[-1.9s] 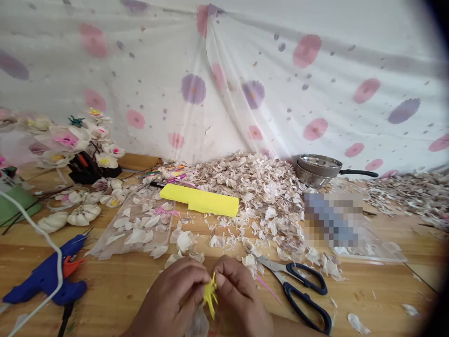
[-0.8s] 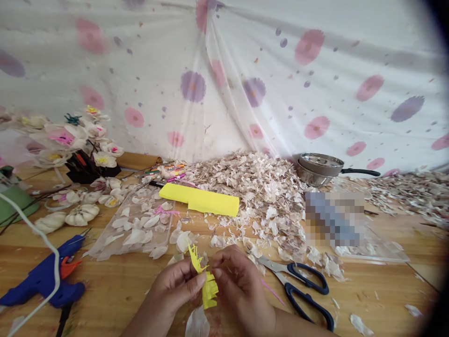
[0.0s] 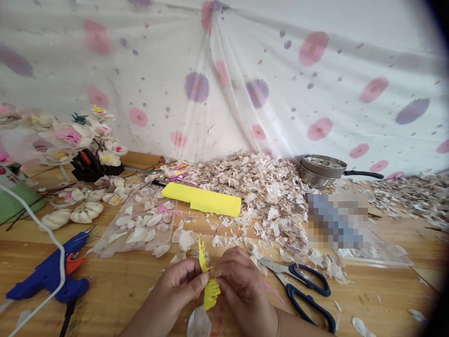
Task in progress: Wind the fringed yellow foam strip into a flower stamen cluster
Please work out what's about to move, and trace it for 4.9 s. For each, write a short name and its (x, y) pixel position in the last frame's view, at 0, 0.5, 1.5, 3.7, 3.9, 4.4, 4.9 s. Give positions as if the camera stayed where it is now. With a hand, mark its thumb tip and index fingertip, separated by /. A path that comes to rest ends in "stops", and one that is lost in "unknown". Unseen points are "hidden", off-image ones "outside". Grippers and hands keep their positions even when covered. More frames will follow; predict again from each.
right hand: (217, 274)/(207, 282) (217, 273)/(217, 288) (221, 274)/(219, 288) unknown

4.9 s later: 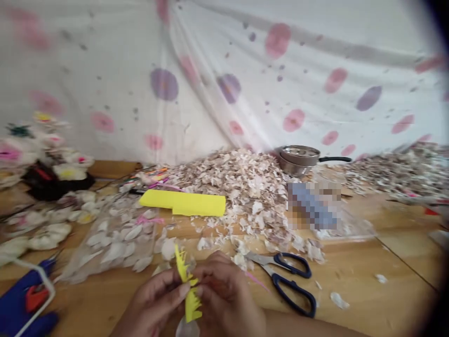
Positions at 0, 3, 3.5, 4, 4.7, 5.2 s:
fringed yellow foam strip: (187, 286) (177, 272) (187, 276) (193, 287) (188, 295) (186, 270)
right hand: (193, 288)/(186, 284) (180, 288)/(189, 290) (184, 290)/(188, 299) (200, 275)/(202, 295) (191, 284)/(193, 291) (199, 305)/(189, 294)

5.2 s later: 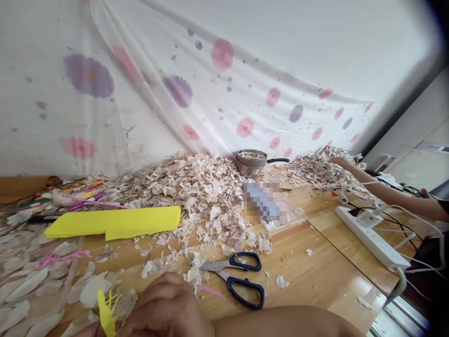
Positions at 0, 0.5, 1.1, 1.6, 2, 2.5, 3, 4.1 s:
fringed yellow foam strip: (107, 315) (122, 335) (119, 335) outside (119, 336) outside (116, 332) (116, 334)
right hand: outside (127, 321)/outside (126, 323)/outside (121, 327)/outside (127, 321)/outside (123, 330)/outside (125, 323)/(121, 336) (133, 319)/outside

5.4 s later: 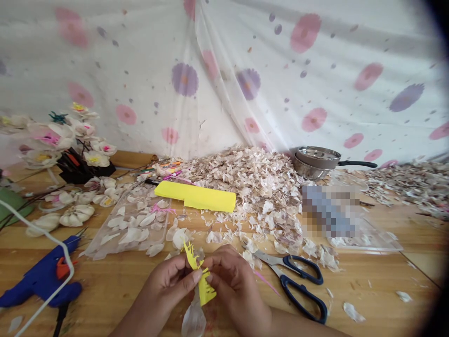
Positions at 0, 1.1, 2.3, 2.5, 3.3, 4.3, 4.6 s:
fringed yellow foam strip: (201, 275) (203, 302) (199, 274) (199, 274) (205, 312) (192, 265) (186, 261)
left hand: (203, 267)/(204, 270) (199, 288)/(210, 289) (203, 268)/(207, 269) (203, 268)/(205, 273) (197, 295)/(217, 290) (199, 262)/(200, 259) (199, 257)/(198, 258)
right hand: (206, 273)/(198, 275) (208, 273)/(213, 288) (209, 272)/(200, 281) (211, 272)/(199, 280) (210, 290)/(211, 292) (197, 288)/(195, 295) unknown

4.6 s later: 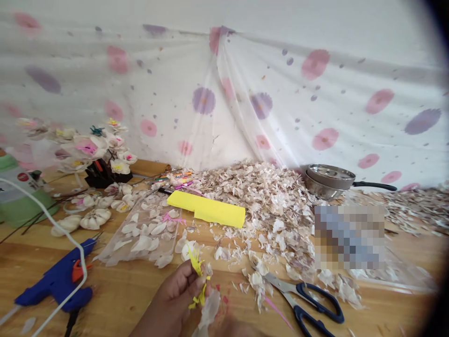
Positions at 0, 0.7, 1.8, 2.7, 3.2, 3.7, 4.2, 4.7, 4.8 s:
fringed yellow foam strip: (197, 277) (205, 292) (207, 294) (207, 288) (208, 292) (217, 329) (207, 290) (212, 299) (217, 314)
left hand: (211, 274)/(208, 275) (217, 291)/(219, 291) (216, 303)/(218, 298) (217, 293)/(217, 294) (216, 297)/(216, 299) (214, 309)/(215, 313) (217, 293)/(215, 297) (218, 300)/(216, 304) (213, 305)/(215, 310)

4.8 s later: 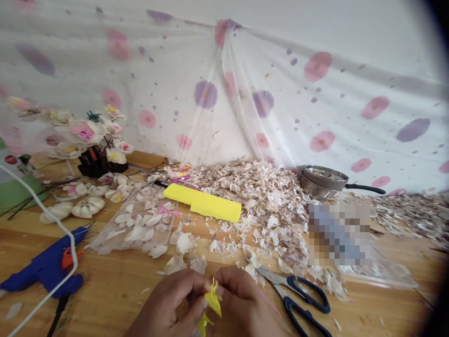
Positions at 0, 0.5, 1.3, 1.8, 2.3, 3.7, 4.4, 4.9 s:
fringed yellow foam strip: (211, 301) (202, 275) (203, 279) (205, 285) (205, 283) (202, 294) (208, 298) (206, 296)
left hand: (207, 293)/(209, 298) (212, 280)/(209, 285) (212, 284)/(209, 283) (214, 288)/(208, 292) (213, 283)/(210, 288) (210, 281)/(210, 289) (214, 291)/(208, 302) (214, 289)/(211, 296)
right hand: (210, 290)/(211, 305) (214, 283)/(212, 288) (214, 282)/(208, 286) (218, 282)/(216, 296) (216, 291)/(216, 285) (216, 283)/(209, 294) (216, 292)/(222, 309) (218, 287)/(220, 303)

